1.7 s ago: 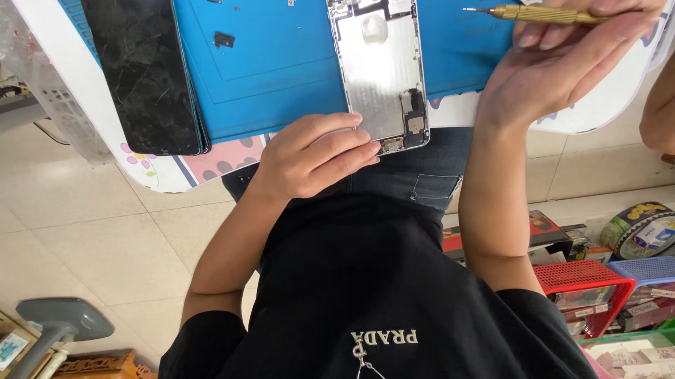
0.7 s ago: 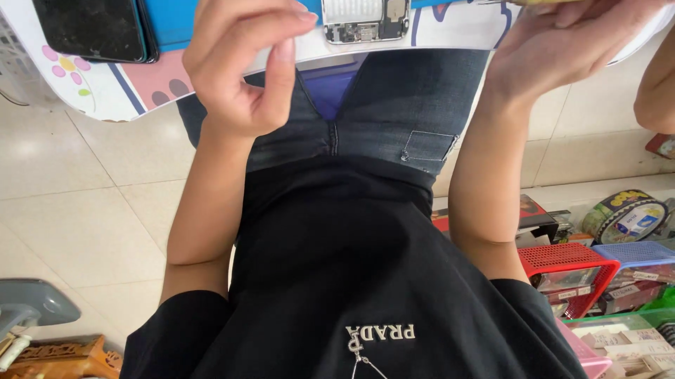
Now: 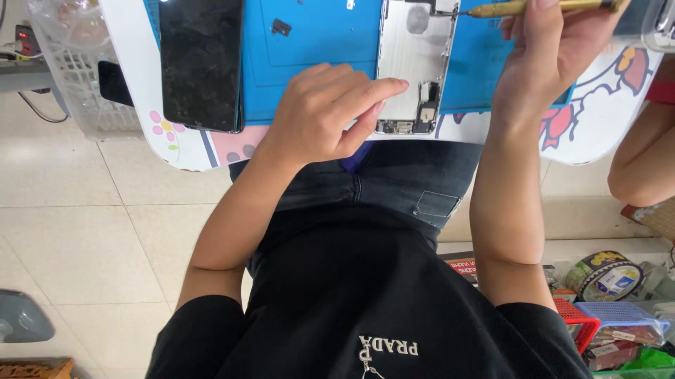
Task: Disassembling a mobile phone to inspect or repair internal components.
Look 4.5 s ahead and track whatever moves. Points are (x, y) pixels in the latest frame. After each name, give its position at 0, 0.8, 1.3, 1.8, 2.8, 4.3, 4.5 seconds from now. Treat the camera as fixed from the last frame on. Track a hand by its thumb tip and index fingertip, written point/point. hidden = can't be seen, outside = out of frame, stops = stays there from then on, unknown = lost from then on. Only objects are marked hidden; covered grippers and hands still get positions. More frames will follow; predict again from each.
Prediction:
open silver phone housing with components: (416, 58) (419, 45) (406, 69) (412, 74) stops
gold precision screwdriver: (538, 6) outside outside outside outside outside outside
left hand: (377, 98)/(402, 86) (395, 138)/(398, 119) (393, 144)/(409, 133) outside outside outside (445, 0)/outside
right hand: outside/(562, 1) outside outside outside outside outside outside

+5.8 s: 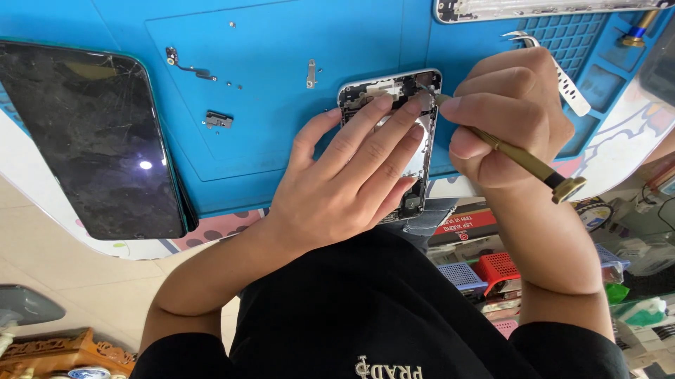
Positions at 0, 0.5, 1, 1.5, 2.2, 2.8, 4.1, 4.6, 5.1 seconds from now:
open silver phone housing with components: (392, 142) (394, 141) (393, 145) (383, 166) (384, 162) stops
gold precision screwdriver: (502, 146) (485, 150) (549, 104) (531, 126) (530, 129) (532, 130) (539, 125) stops
left hand: (403, 179)/(409, 133) (402, 175)/(412, 127) (402, 178)/(407, 156) (411, 162)/(404, 139) (413, 161)/(398, 137) (397, 147)/(397, 139) (402, 164)/(391, 131) (395, 152)/(391, 141) (400, 160)/(395, 144)
right hand: (439, 143)/(454, 106) (421, 142)/(444, 103) (514, 130)/(509, 86) (500, 152)/(478, 117) (495, 156)/(473, 121) (496, 152)/(477, 117) stops

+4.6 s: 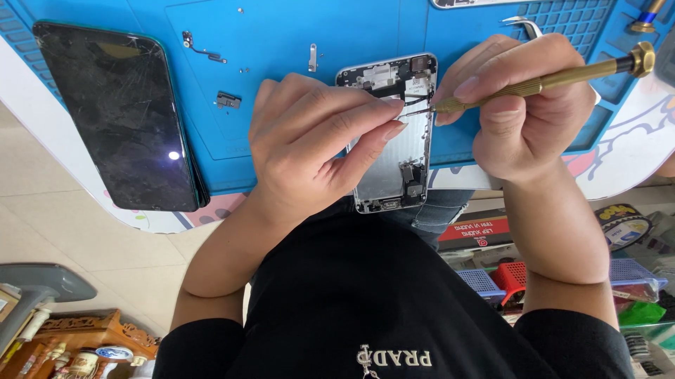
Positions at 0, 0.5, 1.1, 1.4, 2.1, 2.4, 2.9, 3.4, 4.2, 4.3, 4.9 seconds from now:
gold precision screwdriver: (538, 85) (539, 87) (539, 85) (538, 88) (538, 87) (537, 88) (534, 88) (538, 53) (501, 82) (497, 82) (492, 81)
left hand: (400, 122)/(394, 106) (404, 129)/(398, 109) (404, 123)/(402, 109) (405, 123)/(400, 109) (410, 120)/(395, 112) (411, 120)/(396, 114) (409, 128)/(387, 103) (401, 175)/(412, 158) (403, 153)/(410, 134) (402, 154)/(411, 135) (402, 158)/(414, 137)
right hand: (498, 109)/(482, 82) (497, 111)/(481, 84) (500, 111)/(481, 84) (496, 112)/(478, 85) (498, 111)/(483, 84) (496, 112)/(481, 84) (494, 109)/(478, 83) (496, 67)/(490, 49) (433, 64)/(455, 50) (435, 64)/(453, 52) (433, 65)/(448, 59)

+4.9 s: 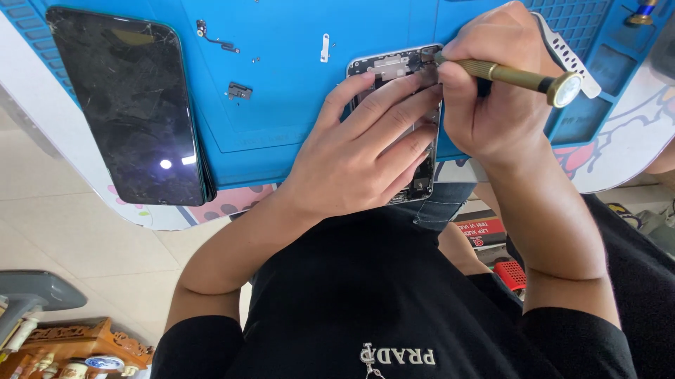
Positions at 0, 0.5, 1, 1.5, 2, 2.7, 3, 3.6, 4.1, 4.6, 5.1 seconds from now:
open silver phone housing with components: (395, 124) (396, 130) (398, 135) (397, 142) (397, 145) (400, 147) (403, 154) stops
gold precision screwdriver: (504, 74) (503, 46) (492, 64) (483, 77) (482, 84) (493, 78) (507, 92) (503, 86) (497, 92) (502, 96) (495, 86)
left hand: (412, 152)/(425, 130) (411, 157)/(430, 134) (416, 157)/(430, 140) (420, 156)/(425, 146) (418, 157)/(423, 149) (419, 161)/(426, 153) (425, 168)/(430, 158) (425, 172)/(433, 159) (430, 173)/(436, 157) (427, 172)/(437, 157) (426, 169)/(435, 154)
right hand: (445, 59)/(460, 53) (457, 51)/(462, 45) (454, 67)/(454, 67) (479, 101)/(508, 104) (497, 104)/(532, 95) (484, 94)/(510, 84) (468, 100)/(513, 78) (466, 78)/(513, 77) (473, 105)/(506, 77) (475, 97)/(505, 91) (466, 83)/(507, 73)

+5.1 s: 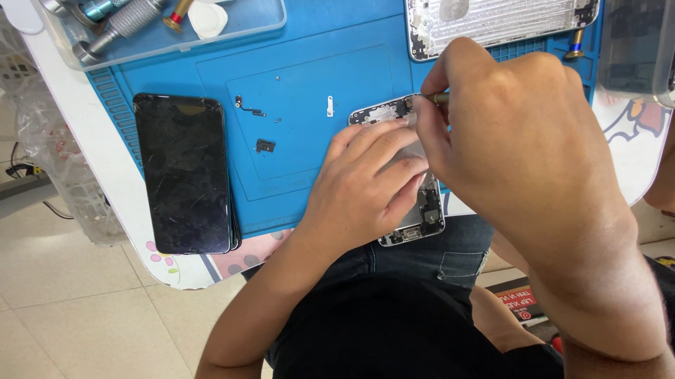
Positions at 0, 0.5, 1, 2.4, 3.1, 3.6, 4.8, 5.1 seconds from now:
gold precision screwdriver: (442, 99) (441, 99) (442, 98) (447, 87) (453, 99) (475, 90) (478, 80) (473, 84)
left hand: (418, 180)/(422, 165) (416, 177)/(422, 160) (418, 179)/(423, 162) (414, 168)/(417, 155) (412, 172)/(415, 162) (413, 172)/(415, 162) (418, 188)/(423, 180) (406, 204)/(409, 192)
right hand: (423, 100)/(446, 90) (428, 108)/(448, 95) (429, 99)/(451, 92) (428, 94)/(448, 87) (423, 102)/(458, 97) (462, 98)/(483, 94) (471, 79)/(486, 73) (471, 79)/(482, 71)

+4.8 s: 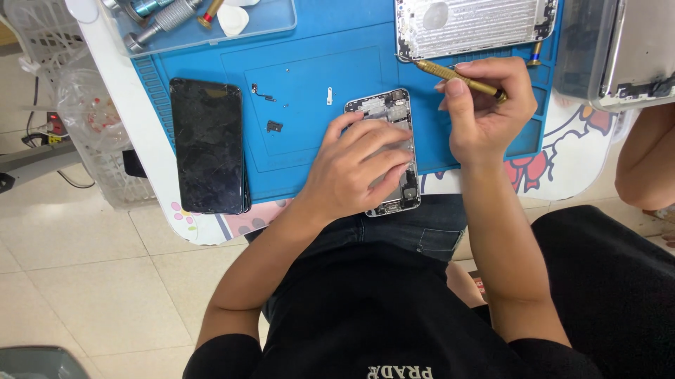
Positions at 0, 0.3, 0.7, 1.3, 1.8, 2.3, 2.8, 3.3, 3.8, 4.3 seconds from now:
gold precision screwdriver: (459, 79) (454, 82) (451, 76) (454, 73) (453, 74) (449, 78) (446, 82) (446, 82) (450, 102) (459, 105)
small black flex cable: (263, 95) (263, 95) (263, 95) (263, 95) (263, 95) (259, 89) (261, 87) (274, 66) stops
left hand: (403, 167)/(407, 159) (391, 177)/(393, 165) (251, 88)/(237, 70) (267, 89)/(254, 79) (260, 80)/(247, 78) (257, 74)/(246, 78) (247, 74)/(244, 71) (270, 93)/(259, 91) (258, 89)/(253, 93) (246, 84)/(247, 88)
right hand: (453, 77)/(466, 73) (453, 77)/(462, 71) (446, 75)/(457, 69) (449, 74)/(460, 67) (447, 72)/(458, 67) (444, 77)/(455, 71) (443, 80)/(454, 80) (442, 80)/(454, 82) (447, 101)/(458, 101) (462, 116)/(461, 116)

